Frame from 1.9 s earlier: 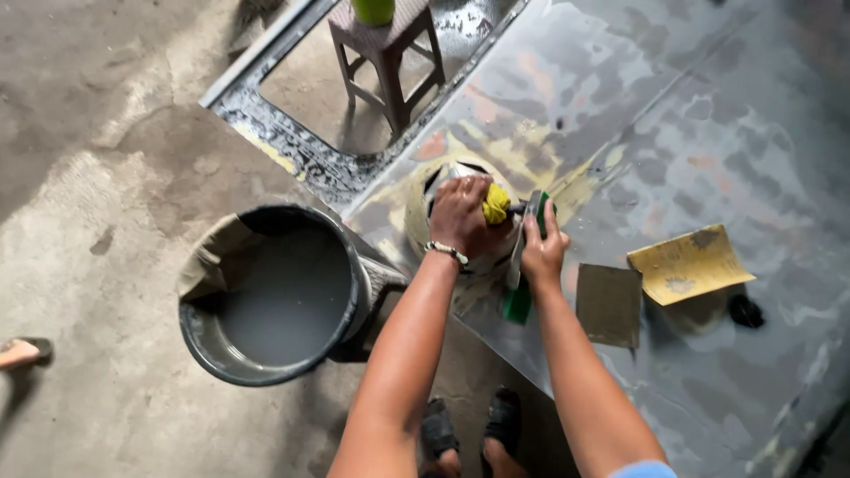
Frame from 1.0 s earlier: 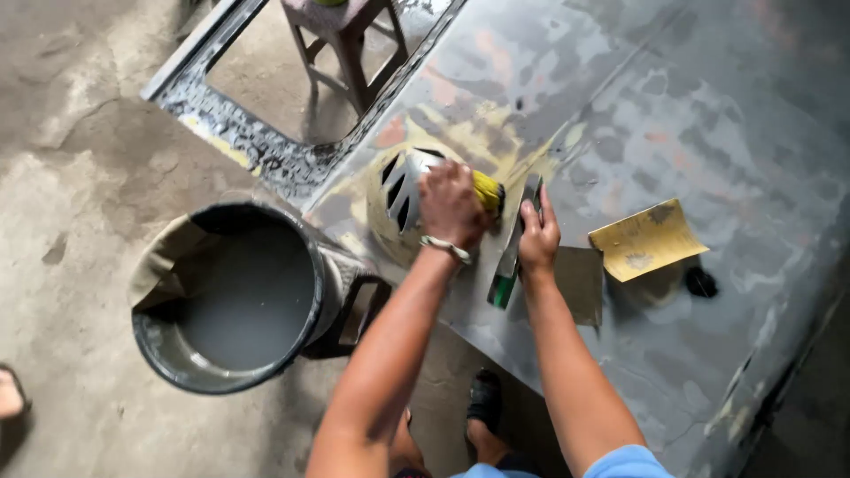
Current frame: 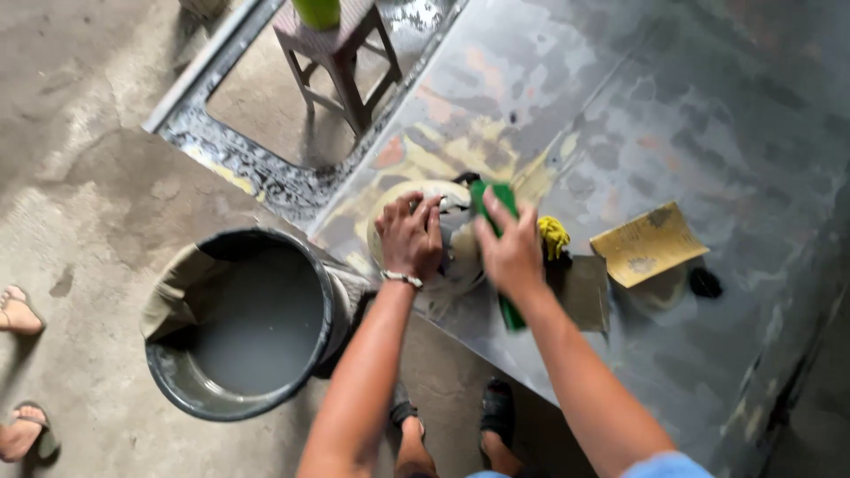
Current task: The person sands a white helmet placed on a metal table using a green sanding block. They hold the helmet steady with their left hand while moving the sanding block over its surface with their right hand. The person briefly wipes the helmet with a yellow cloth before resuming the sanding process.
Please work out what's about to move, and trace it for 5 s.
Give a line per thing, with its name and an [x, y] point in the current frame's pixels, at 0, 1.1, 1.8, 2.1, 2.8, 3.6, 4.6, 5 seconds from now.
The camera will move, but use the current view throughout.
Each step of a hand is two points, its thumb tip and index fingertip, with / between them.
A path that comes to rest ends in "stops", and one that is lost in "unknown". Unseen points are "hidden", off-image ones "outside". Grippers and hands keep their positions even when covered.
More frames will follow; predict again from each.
white vented helmet: [425, 238] [444, 230] [441, 218] [434, 219] [439, 214] [444, 223] [451, 225] [447, 217]
green sanding block: [502, 255] [498, 232] [496, 202] [499, 200] [496, 166] [503, 177] [509, 170] [515, 189]
left hand: [440, 214]/[440, 201] [454, 221]/[432, 180] [447, 213]/[432, 178] [448, 207]/[432, 182] [449, 209]/[434, 180] [451, 206]/[435, 184] [469, 215]/[446, 188] [452, 207]/[446, 188]
right hand: [478, 224]/[489, 192] [465, 209]/[474, 171] [468, 166]/[480, 136] [459, 181]/[462, 145] [451, 138]/[458, 114] [446, 174]/[443, 146] [458, 155]/[462, 129] [470, 168]/[474, 138]

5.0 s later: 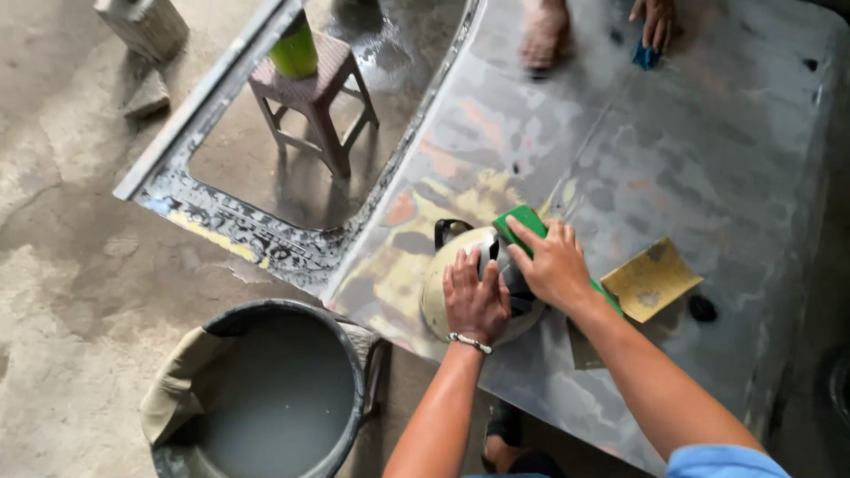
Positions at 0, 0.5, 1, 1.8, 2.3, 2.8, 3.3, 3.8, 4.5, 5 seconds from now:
white vented helmet: [481, 284] [484, 282] [486, 281] [480, 276] [487, 280] [482, 276] [487, 290] [477, 289] [465, 293] [462, 291]
green sanding block: [558, 264] [550, 240] [555, 268] [543, 294] [548, 308] [537, 264] [539, 262] [535, 260] [513, 310] [508, 281]
left hand: [501, 283]/[493, 265] [500, 281]/[496, 248] [502, 274]/[497, 242] [507, 267]/[503, 238] [510, 267]/[506, 239] [506, 279]/[503, 244] [516, 288]/[479, 244] [506, 290]/[470, 247] [478, 276]/[473, 240] [471, 269]/[465, 239]
right hand: [513, 245]/[512, 215] [520, 230]/[530, 205] [517, 259]/[527, 227] [537, 245]/[555, 221] [532, 266]/[550, 239] [518, 229]/[538, 201] [511, 230]/[529, 196] [509, 231]/[528, 197] [480, 272]/[494, 234] [476, 261]/[488, 225]

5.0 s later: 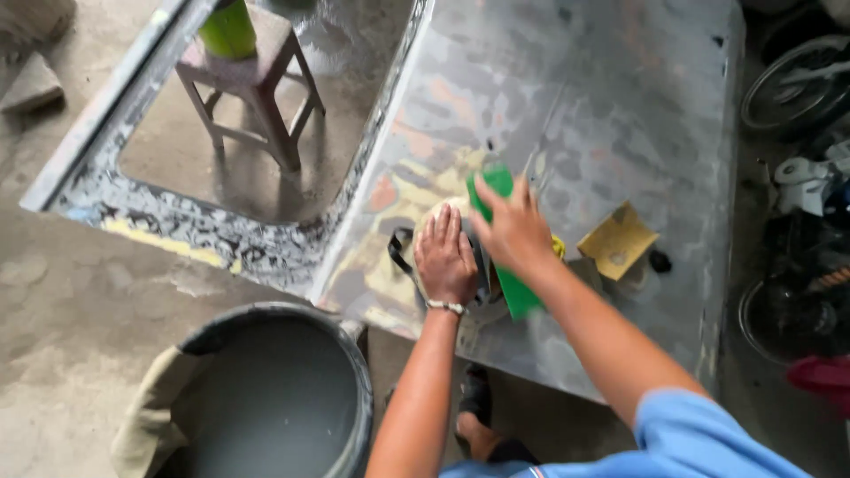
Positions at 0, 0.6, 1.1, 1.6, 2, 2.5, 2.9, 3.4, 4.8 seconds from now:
green sanding block: [507, 242] [497, 228] [509, 266] [527, 241] [529, 261] stops
left hand: [466, 235]/[456, 207] [463, 240]/[455, 211] [464, 241]/[454, 212] [472, 246]/[476, 219] [484, 245]/[479, 220] [488, 242]/[471, 209] [492, 249]/[473, 216] [495, 244]/[461, 204] [481, 233]/[464, 201]
right hand: [475, 226]/[481, 189] [467, 214]/[473, 178] [475, 241]/[479, 202] [504, 213]/[518, 179] [508, 236]/[522, 196] [496, 238]/[520, 197] [502, 234]/[521, 195] stops

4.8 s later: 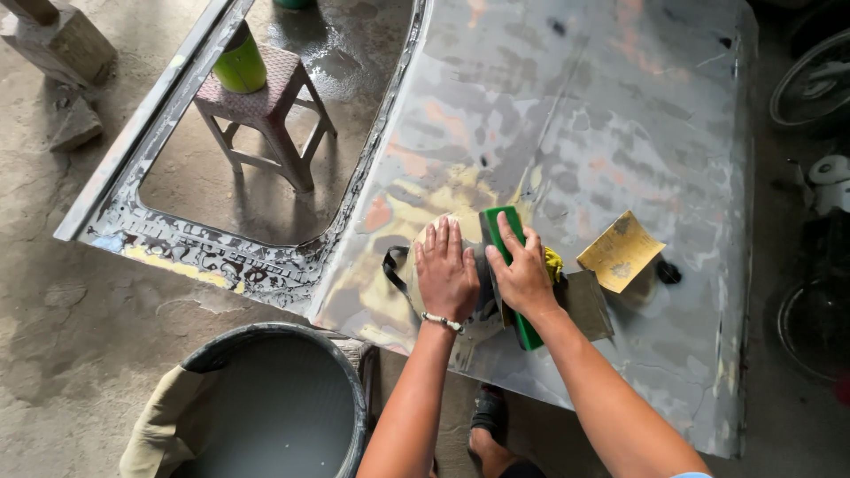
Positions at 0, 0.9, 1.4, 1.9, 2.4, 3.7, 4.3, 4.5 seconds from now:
green sanding block: [514, 278] [511, 234] [506, 270] [504, 280] [503, 224] [503, 276] [506, 269] [514, 233]
left hand: [469, 250]/[451, 219] [465, 262]/[457, 233] [460, 255]/[451, 226] [455, 251]/[440, 217] [454, 255]/[438, 221] [459, 261]/[464, 231] stops
right hand: [490, 252]/[504, 215] [476, 213]/[487, 178] [474, 241]/[475, 206] [473, 248]/[475, 213] [475, 206]/[478, 175] [474, 235]/[481, 202] [478, 228]/[482, 198] [485, 217]/[489, 191]

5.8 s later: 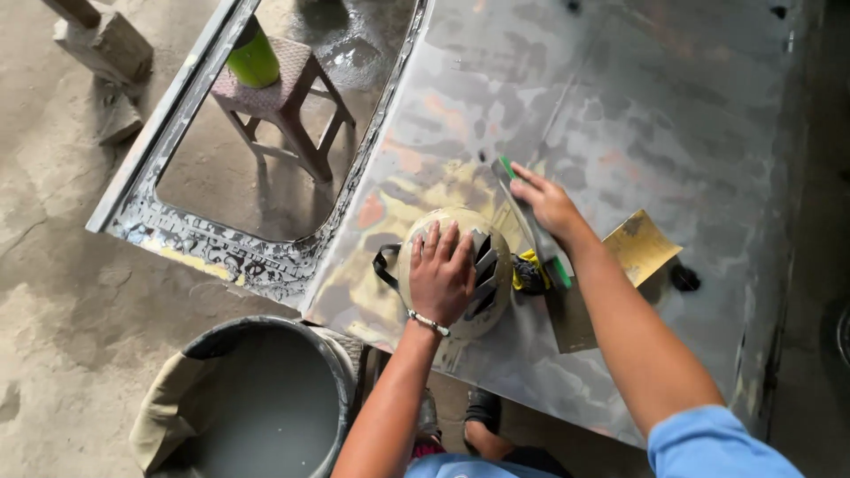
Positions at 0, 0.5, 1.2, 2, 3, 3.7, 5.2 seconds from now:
green sanding block: [533, 223] [523, 260] [520, 260] [508, 294] [503, 249] [491, 291] [492, 256]
left hand: [468, 259]/[464, 232] [484, 254]/[482, 226] [484, 255]/[467, 209] [468, 255]/[475, 223] [453, 259]/[457, 228] [454, 254]/[458, 222] [457, 256]/[460, 220]
right hand: [513, 184]/[512, 165] [511, 223]/[510, 202] [507, 223]/[512, 199] [487, 251]/[501, 217] [481, 221]/[499, 193] [473, 243]/[490, 212] [475, 215]/[491, 187]

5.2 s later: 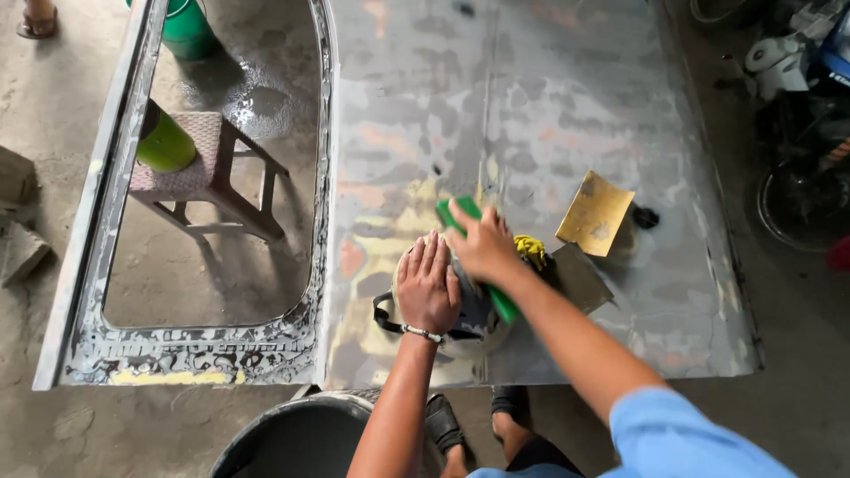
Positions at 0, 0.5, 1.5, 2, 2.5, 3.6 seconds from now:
white vented helmet: [445, 289] [447, 290] [448, 283] [431, 282] stops
green sanding block: [481, 259] [484, 275] [497, 250] [511, 292] [480, 230] [498, 260]
left hand: [451, 272]/[441, 237] [450, 270]/[440, 236] [464, 262]/[463, 230] [441, 239]/[405, 219] [442, 252]/[412, 234] [444, 245]/[415, 224]
right hand: [451, 226]/[455, 194] [453, 239]/[456, 203] [481, 218]/[472, 200] [482, 277]/[482, 239] [460, 237]/[456, 202] [469, 249]/[466, 216]

